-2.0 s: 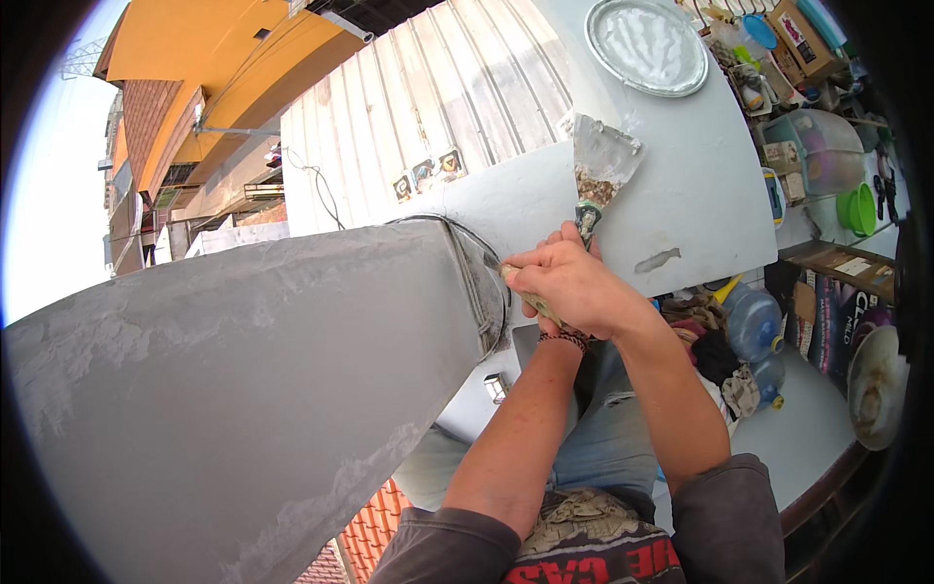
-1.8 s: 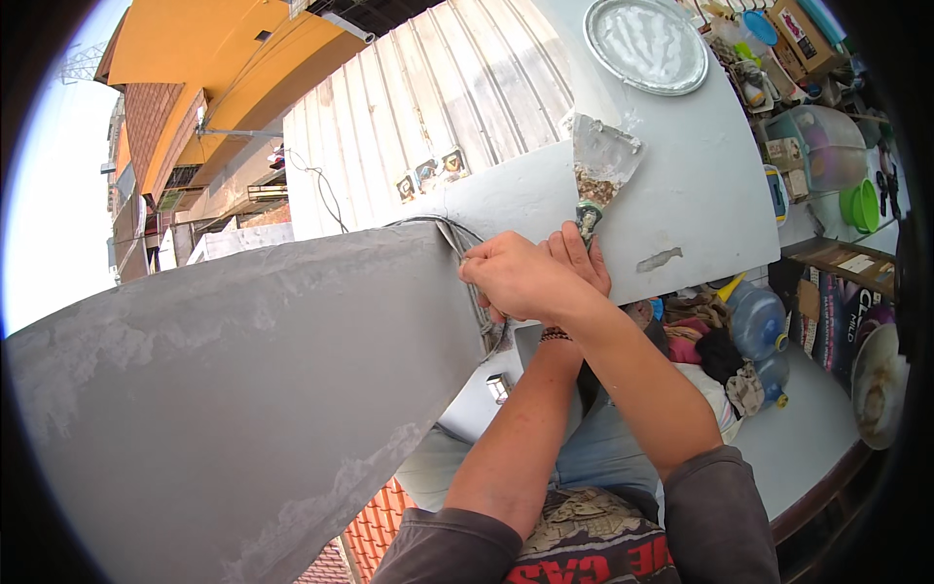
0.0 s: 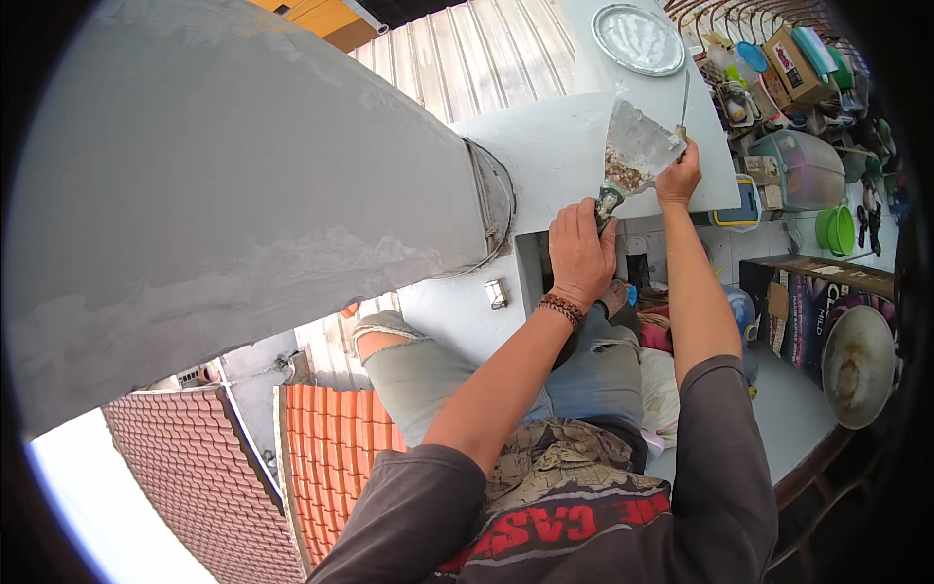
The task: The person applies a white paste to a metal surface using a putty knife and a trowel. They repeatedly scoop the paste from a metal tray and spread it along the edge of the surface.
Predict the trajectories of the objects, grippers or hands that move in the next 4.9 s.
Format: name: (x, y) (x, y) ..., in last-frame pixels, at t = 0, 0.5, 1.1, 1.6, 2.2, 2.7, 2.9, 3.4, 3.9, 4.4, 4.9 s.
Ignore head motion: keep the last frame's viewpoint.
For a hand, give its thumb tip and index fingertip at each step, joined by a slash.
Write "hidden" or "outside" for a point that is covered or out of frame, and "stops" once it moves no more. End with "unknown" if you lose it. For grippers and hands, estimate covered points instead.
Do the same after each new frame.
wide putty knife with green handle: (620, 178) (494, 351) (427, 371) (394, 374) (395, 369) (397, 369) (397, 368) (397, 370) (406, 369) (422, 358) (434, 344)
narrow putty knife with wooden handle: (682, 124) (642, 257) (569, 315) (491, 311) (467, 306) (452, 312) (492, 312) (490, 298) (489, 313) (474, 365) (512, 348)
left hand: (609, 221)/(591, 199) (488, 391)/(470, 370) (443, 407)/(428, 395) (416, 402)/(412, 401) (414, 400)/(414, 396) (415, 400)/(414, 396) (415, 400)/(414, 397) (416, 402)/(414, 394) (425, 397)/(421, 397) (435, 394)/(432, 389) (461, 378)/(448, 349)
right hand: (667, 131)/(676, 136) (639, 272)/(626, 271) (592, 329)/(556, 328) (495, 339)/(490, 337) (474, 347)/(487, 345) (453, 354)/(469, 354) (502, 345)/(510, 348) (493, 335)/(502, 340) (494, 345)/(489, 351) (485, 387)/(481, 388) (511, 392)/(520, 371)

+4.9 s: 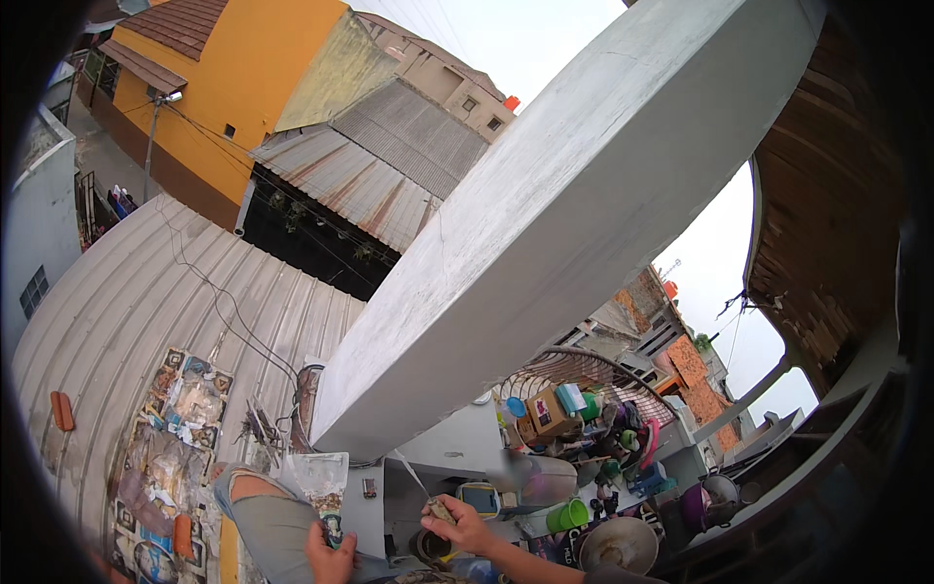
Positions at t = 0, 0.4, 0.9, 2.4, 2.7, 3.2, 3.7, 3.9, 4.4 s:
wide putty knife with green handle: (327, 504) (334, 494) (347, 462) hidden hidden (320, 497) (321, 505) (318, 512) (341, 526)
narrow putty knife with wooden handle: (426, 493) (407, 513) hidden (691, 214) (690, 208) (701, 231) (519, 440) (438, 506) (445, 524)
left hand: (351, 532)/(335, 512) (352, 523)/(336, 506) (358, 523)/(345, 506) (353, 483)/(345, 472) (347, 476)/(341, 462) (347, 514)/(331, 502) (345, 534)/(333, 538) (342, 543)/(330, 545) (360, 556)/(341, 562)
right hand: (423, 521)/(423, 513) (409, 541)/(421, 533) (425, 525)/(434, 507) (609, 240)/(647, 258) (611, 243)/(650, 260) (623, 245)/(659, 260) (493, 472)/(497, 467) (444, 532)/(431, 527) (460, 538)/(446, 534)

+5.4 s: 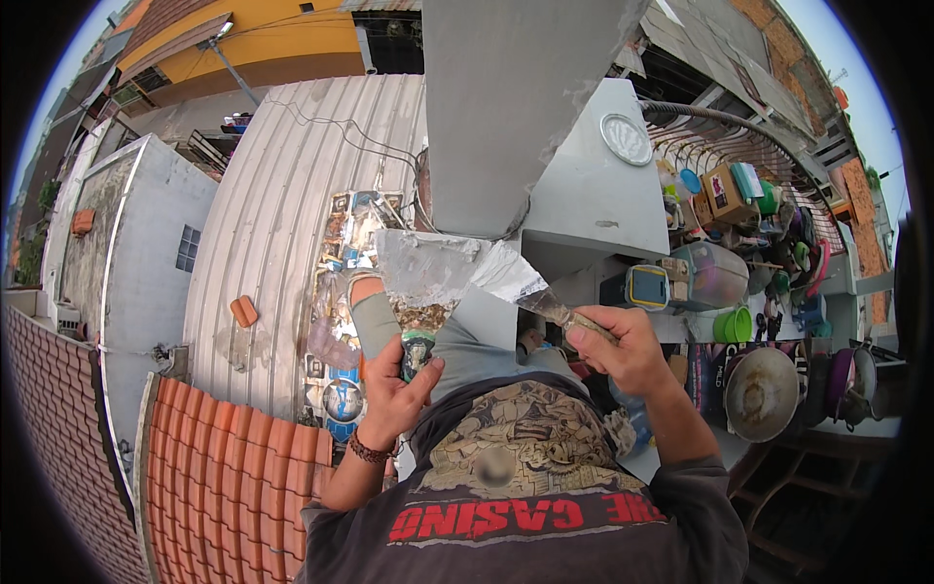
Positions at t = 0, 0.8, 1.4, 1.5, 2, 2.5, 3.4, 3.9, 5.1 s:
wide putty knife with green handle: (420, 317) (427, 322) (409, 312) (400, 305) (434, 341) (461, 381) (455, 357) (435, 357) (435, 330)
narrow putty knife with wooden handle: (555, 310) (544, 305) (544, 324) (549, 320) (567, 289) (579, 301) (581, 286) (591, 292) (553, 317)
left hand: (438, 360)/(429, 361) (431, 361)/(419, 347) (378, 338)/(377, 321) (369, 333)/(366, 314) (429, 401)/(426, 385) (441, 436)/(445, 416) (449, 415)/(453, 399) (434, 422)/(441, 401) (409, 367)/(404, 351)
right hand: (571, 334)/(563, 327) (564, 320)/(553, 330) (570, 337)/(555, 352) (582, 337)/(561, 345) (580, 305)/(568, 274) (600, 309)/(584, 287) (598, 312)/(585, 289) (612, 307)/(606, 286) (584, 327)/(570, 355)

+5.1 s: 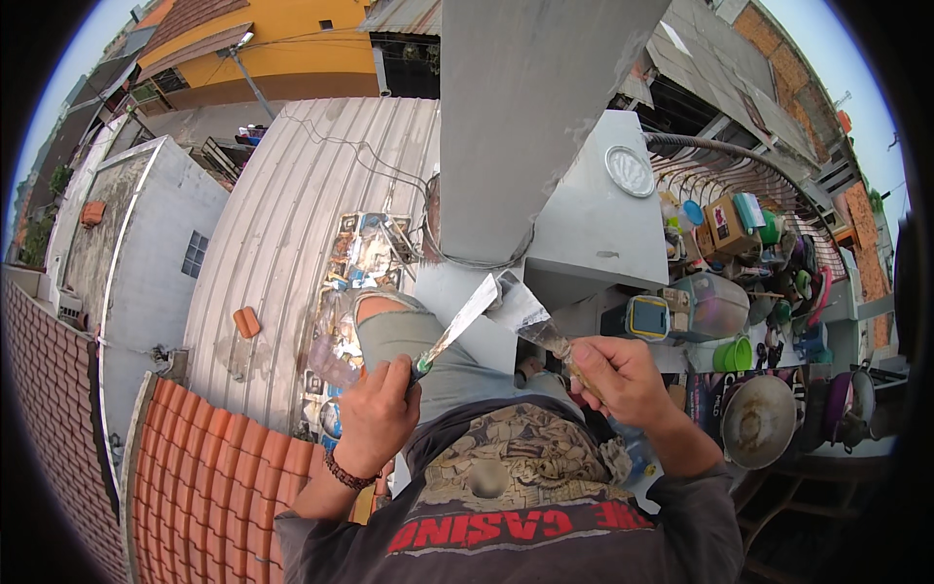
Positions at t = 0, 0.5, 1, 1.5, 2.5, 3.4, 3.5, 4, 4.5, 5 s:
wide putty knife with green handle: (439, 347) (410, 322) (452, 342) (446, 324) (449, 332) (432, 329) (433, 330) (435, 322) (358, 323) (440, 333)
narrow putty knife with wooden handle: (550, 339) (573, 338) (530, 336) (521, 341) (551, 300) (528, 307) (524, 323) (516, 321) (621, 269) (687, 289)
left hand: (412, 381)/(409, 365) (389, 360)/(383, 346) (447, 390)/(434, 382) (452, 375)/(442, 366) (464, 383)/(455, 381) (459, 374)/(450, 367) (458, 374)/(449, 367) (453, 366)/(442, 364) (394, 338)/(383, 342) (437, 380)/(427, 373)
right hand: (579, 348)/(566, 375) (603, 343)/(578, 366) (552, 347)/(536, 361) (545, 352)/(530, 373) (577, 315)/(548, 328) (557, 321)/(526, 329) (549, 334)/(528, 351) (543, 329)/(507, 339) (640, 294)/(602, 283) (684, 291)/(676, 287)

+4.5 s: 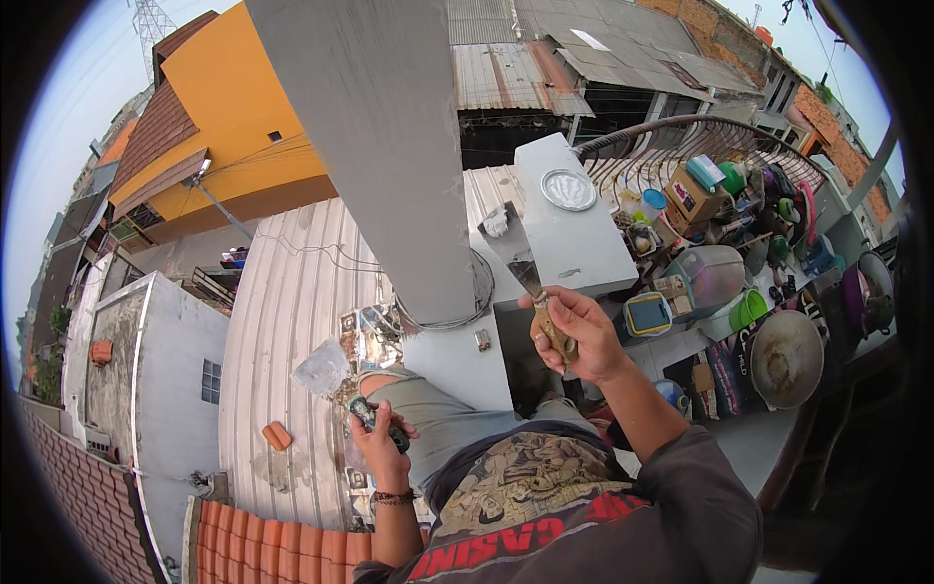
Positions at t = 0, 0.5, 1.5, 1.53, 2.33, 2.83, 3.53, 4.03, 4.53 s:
wide putty knife with green handle: (347, 394) (419, 389) (521, 232) (520, 231) (555, 203) (562, 206) stops
narrow putty knife with wooden handle: (531, 283) (642, 273) (647, 250) (648, 250) (644, 248) (641, 253) (639, 262) (641, 257) (648, 253)
left hand: (384, 401)/(378, 408) (435, 430)/(425, 427) (525, 261)/(506, 254) (526, 260)/(506, 254) (553, 228)/(543, 216) (519, 247)/(499, 235) (517, 254)/(503, 238) (520, 253)/(507, 235) (524, 253)/(511, 234)
right hand: (554, 297)/(521, 301) (639, 277)/(632, 276) (634, 256)/(644, 262) (634, 256)/(644, 261) (633, 253)/(643, 258) (630, 257)/(640, 260) (629, 266)/(638, 268) (630, 261)/(639, 263) (634, 258)/(644, 263)

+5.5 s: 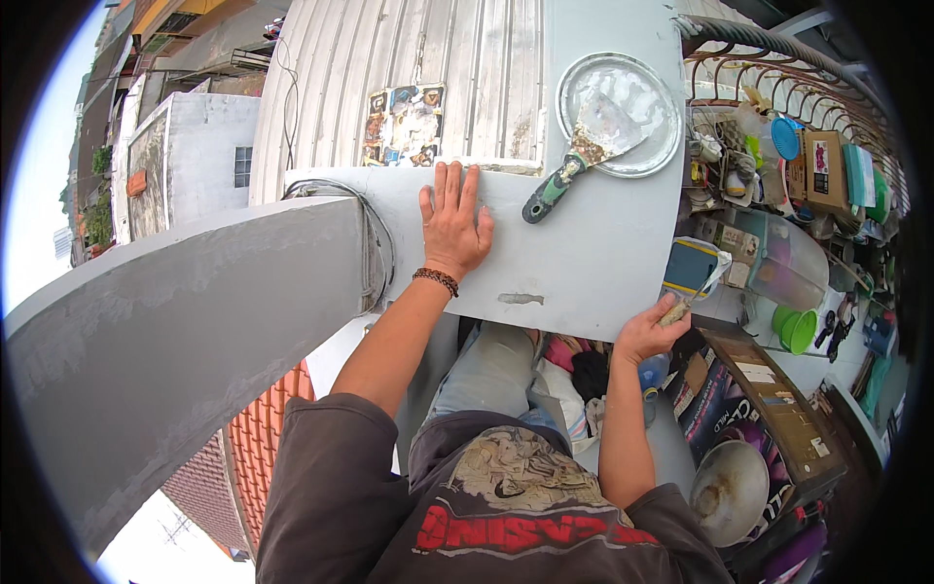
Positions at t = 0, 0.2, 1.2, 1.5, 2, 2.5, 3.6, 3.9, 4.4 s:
narrow putty knife with wooden handle: (693, 298) (658, 280) hidden hidden hidden hidden hidden outside (685, 562)
left hand: (477, 214)/(467, 173) (505, 196)/(502, 154) (736, 412)/(759, 414) (727, 415)/(750, 418) (724, 427)/(746, 430) (699, 463)/(719, 467) (672, 487)/(692, 487) (665, 430)/(688, 426) (585, 319)/(616, 320)
right hand: (665, 296)/(678, 306) (643, 287)/(660, 298) (712, 412)/(716, 420) (711, 417)/(715, 423) (713, 420)/(720, 422) (695, 487)/(702, 487) outside outside (665, 571)/(676, 545)

